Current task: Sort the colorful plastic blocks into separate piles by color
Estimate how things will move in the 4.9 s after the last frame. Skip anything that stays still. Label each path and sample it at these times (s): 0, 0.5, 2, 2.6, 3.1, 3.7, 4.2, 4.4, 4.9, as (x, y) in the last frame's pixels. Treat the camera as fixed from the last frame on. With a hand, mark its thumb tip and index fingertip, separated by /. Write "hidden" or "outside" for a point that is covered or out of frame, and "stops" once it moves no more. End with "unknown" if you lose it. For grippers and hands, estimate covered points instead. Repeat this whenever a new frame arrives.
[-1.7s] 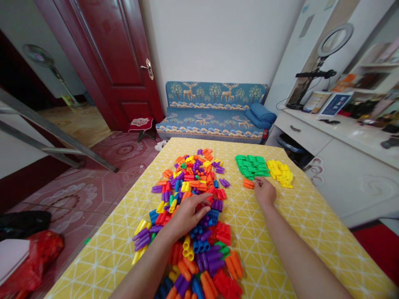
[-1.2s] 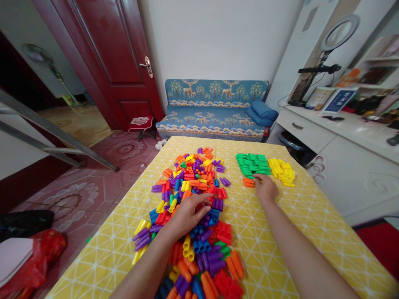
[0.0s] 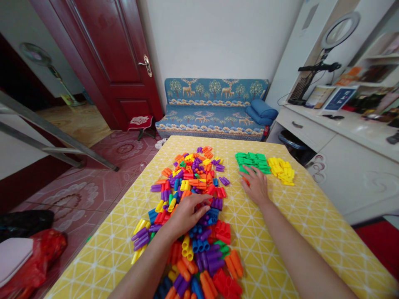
orange plastic block: hidden hidden hidden (217, 207) (222, 203) (260, 199) (264, 187) (260, 183) (259, 182)
left hand: (209, 208)/(214, 198) (209, 208)/(214, 198) (198, 191)/(201, 182) (211, 210)/(206, 208) (208, 202)/(202, 206) (205, 200)/(203, 207) (205, 200)/(203, 207) (205, 201)/(203, 208) (205, 201)/(205, 205)
right hand: (243, 179)/(239, 174) (246, 177)/(242, 173) (234, 196)/(231, 195) (210, 213)/(209, 200) (220, 202)/(217, 197) (260, 195)/(261, 190) (269, 192)/(265, 184) (268, 188)/(263, 179) (263, 186)/(263, 177)

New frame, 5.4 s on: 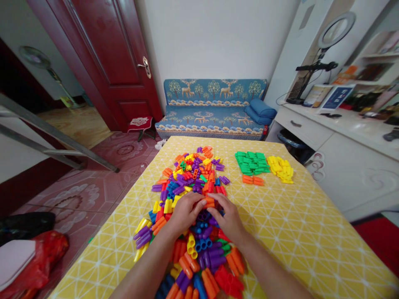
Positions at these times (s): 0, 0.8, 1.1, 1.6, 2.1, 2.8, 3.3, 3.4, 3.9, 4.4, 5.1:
orange plastic block: (209, 202) (265, 197) (274, 184) (269, 182) hidden hidden (264, 182) stops
orange plastic block: hidden hidden hidden hidden hidden hidden hidden hidden hidden (209, 181) (207, 193)
left hand: (207, 201)/(208, 204) (207, 202)/(210, 205) (207, 202)/(210, 205) (207, 202)/(210, 204) (207, 202)/(210, 204) (207, 203)/(210, 204) (205, 200)/(207, 195) (203, 197)/(204, 188) (206, 203)/(203, 182) (202, 198)/(200, 188) (192, 192)/(196, 181)
right hand: (209, 207)/(209, 195) (265, 200)/(268, 197) (281, 189)/(277, 181) (275, 186)/(273, 177) (244, 181)/(251, 176) (247, 180)/(250, 177) (208, 187)/(212, 177) (205, 188)/(208, 178) (208, 191)/(205, 181) (208, 199)/(212, 177) (208, 194)/(210, 188)

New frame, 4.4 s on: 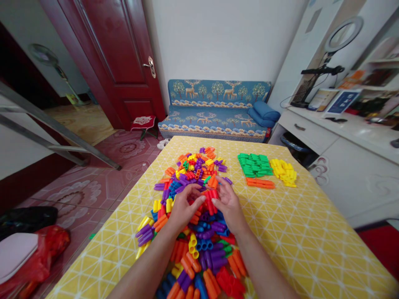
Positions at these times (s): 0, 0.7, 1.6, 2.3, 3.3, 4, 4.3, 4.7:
orange plastic block: (213, 182) (211, 194) (264, 197) (254, 187) stops
left hand: (205, 198)/(203, 188) (195, 192)/(199, 181) (200, 198)/(202, 193) (200, 198)/(203, 193) (202, 196)/(201, 188) (196, 193)/(198, 189) (189, 189)/(192, 183) (197, 199)/(201, 191)
right hand: (211, 199)/(216, 178) (211, 194)/(213, 189) (259, 196)/(259, 190) (254, 189)/(253, 184) (252, 187)/(253, 177) (227, 194)/(227, 192) (222, 197)/(221, 186) (213, 197)/(209, 185)

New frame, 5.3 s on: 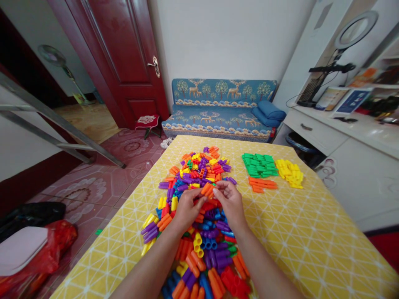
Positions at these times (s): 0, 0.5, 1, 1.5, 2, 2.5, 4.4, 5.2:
orange plastic block: (208, 190) (242, 186) (269, 200) (269, 194) (263, 186) hidden hidden hidden
left hand: (207, 197)/(209, 196) (204, 196)/(208, 194) (204, 196)/(208, 194) (204, 196)/(209, 195) (204, 196)/(208, 195) (186, 181)/(196, 183) (219, 159)/(219, 154) (204, 167)/(207, 163)
right hand: (215, 189)/(217, 185) (247, 186)/(247, 185) (266, 204)/(266, 196) (269, 198)/(270, 189) (262, 190)/(256, 179) (227, 196)/(225, 190) (230, 193)/(226, 195) (230, 194)/(227, 195)

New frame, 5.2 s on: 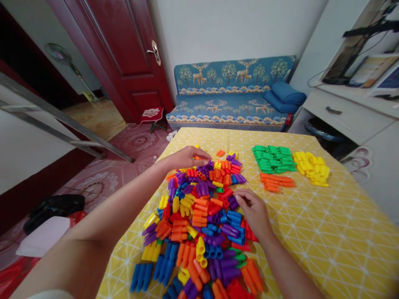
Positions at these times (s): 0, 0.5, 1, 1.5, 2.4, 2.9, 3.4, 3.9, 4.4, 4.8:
red plastic block: hidden hidden hidden hidden hidden (241, 208) (241, 208) (243, 198) (259, 218) (258, 220)
left hand: (206, 165)/(211, 160) (206, 159)/(204, 154) (214, 208)/(212, 187) (212, 204)/(201, 177) (200, 202)/(204, 184) (202, 197)/(203, 186) (187, 189)/(192, 179) (200, 201)/(204, 192) (206, 209)/(211, 204) (206, 208)/(212, 203)
right hand: (238, 195)/(234, 196) (238, 195)/(234, 195) (243, 185)/(244, 176) (219, 170)/(215, 164) (229, 194)/(222, 184) (228, 226)/(230, 210) (202, 209)/(197, 196) (245, 202)/(239, 186) (256, 223)/(257, 205) (258, 225)/(250, 210)

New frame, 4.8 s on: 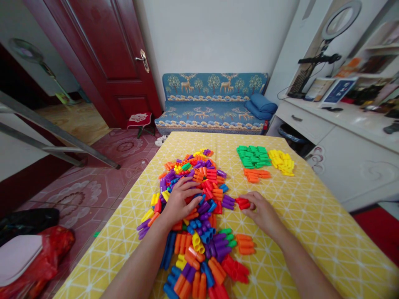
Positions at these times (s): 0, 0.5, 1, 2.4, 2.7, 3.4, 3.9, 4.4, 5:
red plastic block: (243, 203) (237, 213) stops
orange plastic block: hidden (217, 193) (226, 190) (263, 181) stops
red plastic block: hidden (208, 194) (208, 194) (208, 194) (208, 194) (208, 194) (208, 194) (210, 194) (252, 193)
right hand: (243, 210)/(237, 198) (224, 193)/(222, 191) (227, 192)/(224, 187) (271, 186)/(267, 182) (267, 184)/(264, 180) (241, 181)/(242, 172) (228, 183)/(226, 176) (218, 184)/(218, 181) (252, 198)/(254, 196)

